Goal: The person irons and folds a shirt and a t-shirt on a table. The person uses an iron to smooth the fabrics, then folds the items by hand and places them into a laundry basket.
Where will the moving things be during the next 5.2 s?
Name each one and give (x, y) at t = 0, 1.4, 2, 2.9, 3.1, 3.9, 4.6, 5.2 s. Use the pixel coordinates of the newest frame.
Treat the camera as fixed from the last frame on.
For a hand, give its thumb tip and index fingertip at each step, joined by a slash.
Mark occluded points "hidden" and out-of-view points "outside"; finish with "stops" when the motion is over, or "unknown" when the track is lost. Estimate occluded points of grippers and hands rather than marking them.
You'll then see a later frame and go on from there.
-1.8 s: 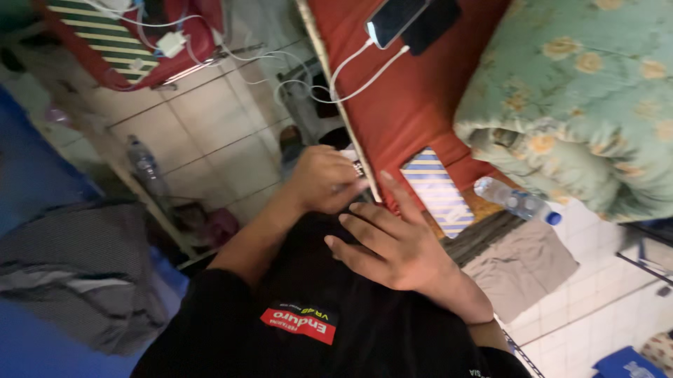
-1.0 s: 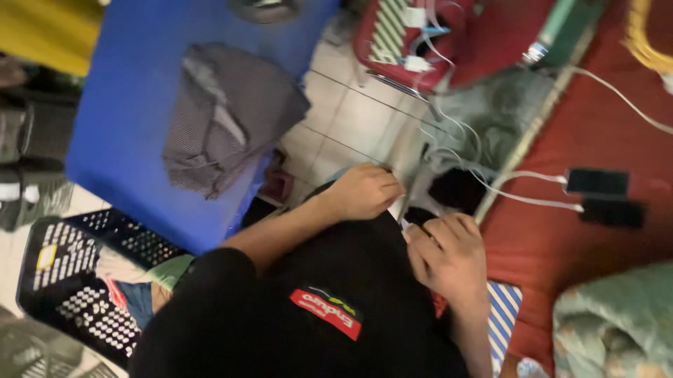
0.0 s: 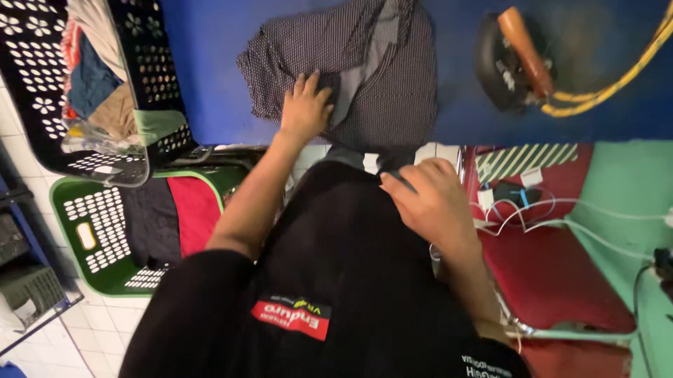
dark polka-dot shirt: (342, 73) (328, 55) (359, 59) (366, 69) (367, 75) (360, 69) (348, 58) (344, 61)
left hand: (329, 109)/(328, 90) (330, 53)/(311, 23) (327, 50)/(306, 19) (312, 117)/(317, 95) (354, 150)/(370, 141) (373, 116)/(375, 95) (378, 98)/(381, 75) (392, 46)/(392, 30)
right hand: (386, 190)/(383, 179) (367, 34)/(392, 28) (432, 43)/(442, 32) (443, 151)/(489, 142) (438, 154)/(468, 149) (458, 99)/(469, 89) (415, 71)/(425, 51) (418, 65)/(429, 48)

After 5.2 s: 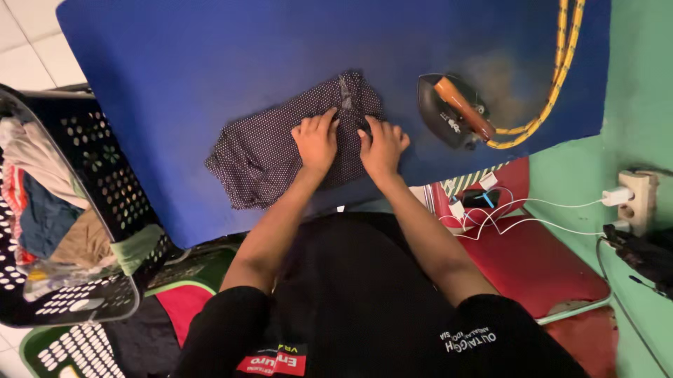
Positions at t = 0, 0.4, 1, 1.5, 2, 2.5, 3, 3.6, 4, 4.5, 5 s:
dark polka-dot shirt: (297, 140) (294, 139) (285, 141) (287, 143) (276, 161) stops
black iron with wooden handle: (454, 110) (454, 110) (454, 110) (454, 110) (443, 118) (344, 172) (330, 141) (340, 122) (288, 143) (219, 184) (355, 139)
left hand: (336, 120)/(334, 108) (328, 136)/(331, 120) (321, 144)/(313, 128) (310, 161)/(302, 144) (275, 190)/(266, 167) (254, 191)/(242, 172) (258, 191)/(246, 172) (243, 190)/(224, 172) (237, 195)/(216, 177) (197, 206)/(185, 194) (188, 206)/(176, 193)
right hand: (362, 131)/(367, 117) (343, 147)/(339, 125) (336, 109)/(341, 104) (322, 151)/(317, 122) (440, 125)/(453, 98) (348, 177)/(353, 155) (337, 141)/(336, 113) (344, 115)/(348, 88) (302, 141)/(300, 114) (243, 172)/(236, 147) (365, 135)/(375, 116)

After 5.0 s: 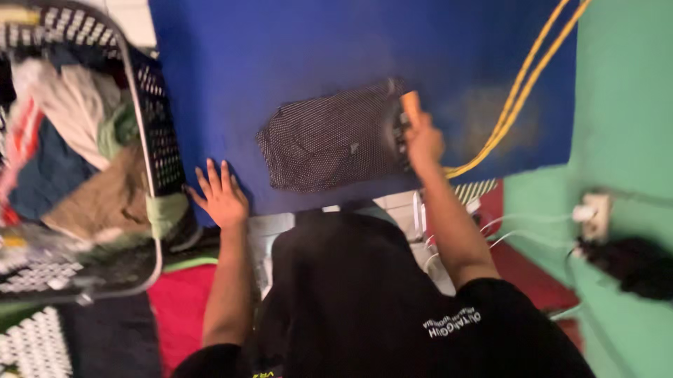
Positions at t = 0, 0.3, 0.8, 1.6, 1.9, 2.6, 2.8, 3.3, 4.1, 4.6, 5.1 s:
dark polka-dot shirt: (334, 139) (334, 139) (318, 150) (278, 145) (284, 138) (292, 147) (296, 149) (288, 152) (324, 132) stops
black iron with wooden handle: (408, 128) (434, 153) (456, 141) (456, 141) (456, 141) (456, 141) (456, 141) (456, 141) (419, 140) (274, 130) (244, 132)
left hand: (233, 179)/(223, 165) (216, 201)/(210, 188) (353, 113)/(352, 84) (215, 121)/(221, 108) (293, 143)/(287, 116) (296, 139)/(285, 114) (317, 151)/(311, 126) (346, 167)/(356, 145) (291, 197)/(282, 170) (206, 186)/(184, 169) (202, 174)/(185, 161)
right hand: (409, 131)/(420, 114) (422, 155)/(443, 144) (367, 175)/(388, 163) (274, 210)/(261, 193) (297, 172)/(298, 145) (344, 166)/(359, 147) (364, 154)/(370, 139) (363, 150)/(369, 142) (421, 132)/(425, 102) (287, 124)/(276, 95) (254, 125)/(236, 96)

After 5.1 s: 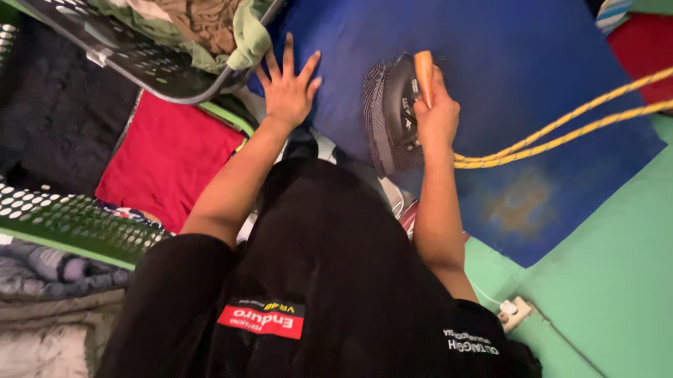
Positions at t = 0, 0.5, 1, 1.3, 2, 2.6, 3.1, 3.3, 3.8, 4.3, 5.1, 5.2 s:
dark polka-dot shirt: (397, 113) (397, 113) (377, 105) (366, 82) (379, 111) (203, 189) (114, 150) (105, 147) (48, 172) (46, 146) stops
black iron with wooden handle: (412, 102) (481, 166) (506, 223) (482, 192) stops
tan t-shirt: (205, 21) (205, 21) (205, 21) (205, 21) (205, 21) (205, 21) (205, 21) (205, 21) (205, 21) (205, 21) (191, 37) (217, 77)
left hand: (320, 79)/(318, 53) (320, 73)/(321, 51) (347, 122)/(340, 108) (348, 110)/(324, 103) (351, 155)/(322, 127) (120, 250)/(88, 212) (71, 162)/(56, 160) (75, 165)/(58, 162) (89, 175)/(62, 170) (101, 172)/(75, 166) (115, 164)/(88, 146) (145, 156)/(129, 138)
right hand: (421, 101)/(437, 65) (482, 169)/(518, 153) (485, 182)/(508, 180) (402, 125)/(431, 105) (388, 88)/(410, 59) (242, 211)/(239, 179) (155, 128)/(165, 117) (159, 125)/(161, 115) (127, 154)/(105, 126) (106, 175)/(93, 163) (240, 55)/(246, 58) (294, 86)/(291, 87)

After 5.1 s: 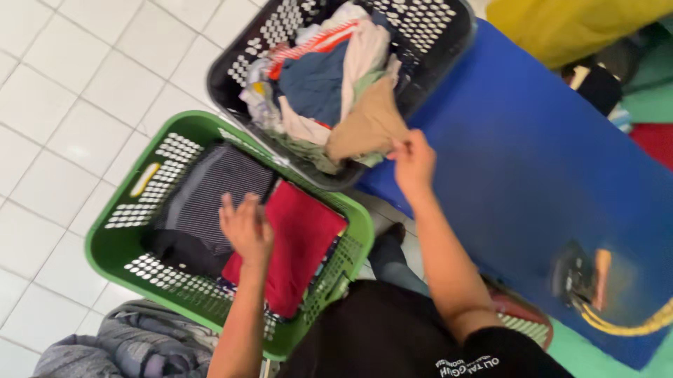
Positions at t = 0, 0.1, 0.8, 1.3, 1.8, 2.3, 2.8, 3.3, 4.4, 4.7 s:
black iron with wooden handle: (582, 276) (582, 276) (582, 276) (533, 292) (590, 318) stops
tan t-shirt: (370, 126) (376, 150) (591, 154) (444, 142) (483, 152) (491, 182) (510, 191) (521, 238) (543, 227) (518, 251)
left hand: (262, 215)/(253, 195) (304, 206)/(307, 187) (574, 82)/(573, 80) (411, 199)/(414, 173) (463, 210)/(475, 207) (482, 230)/(476, 226) (533, 297)/(528, 289) (569, 348)/(557, 334) (544, 282)/(551, 270) (563, 261)/(567, 251)
right hand: (395, 143)/(399, 145) (437, 165)/(435, 165) outside (504, 281)/(529, 272) (466, 244)/(489, 229) (592, 270)/(598, 265) (519, 242)/(519, 236) (582, 227)/(584, 219) outside (623, 266)/(626, 257)

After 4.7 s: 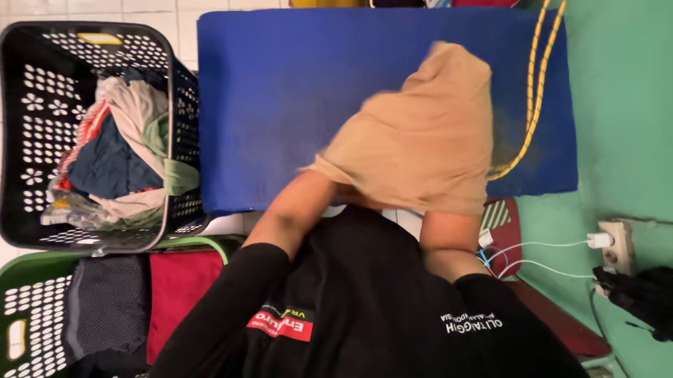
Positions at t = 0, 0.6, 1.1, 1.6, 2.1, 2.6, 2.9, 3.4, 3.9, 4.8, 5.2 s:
black iron with wooden handle: (437, 158) (437, 158) (437, 158) (437, 158) (437, 158) (437, 158) (437, 158) (438, 146) (473, 154) stops
tan t-shirt: (415, 136) (356, 117) (359, 151) (396, 162) (311, 188) (358, 169) (336, 163) (342, 111) (327, 135) (320, 138) (320, 138)
left hand: (386, 134)/(393, 119) (347, 102)/(353, 87) (302, 108)/(306, 90) (296, 111)/(300, 92) (275, 114)/(276, 93) (154, 111)/(154, 99) (119, 52)/(105, 18) (285, 193)/(275, 178) (289, 185)/(286, 164) (320, 191)/(320, 171) (317, 188)/(318, 177)
right hand: (410, 101)/(408, 91) (398, 120)/(394, 113) (450, 112)/(448, 102) (473, 168)/(471, 156) (346, 183)/(343, 176) (569, 235)/(577, 216) (552, 140)/(553, 131) (442, 166)/(453, 141) (400, 153)/(413, 134) (324, 190)/(331, 164) (332, 187)/(336, 170)

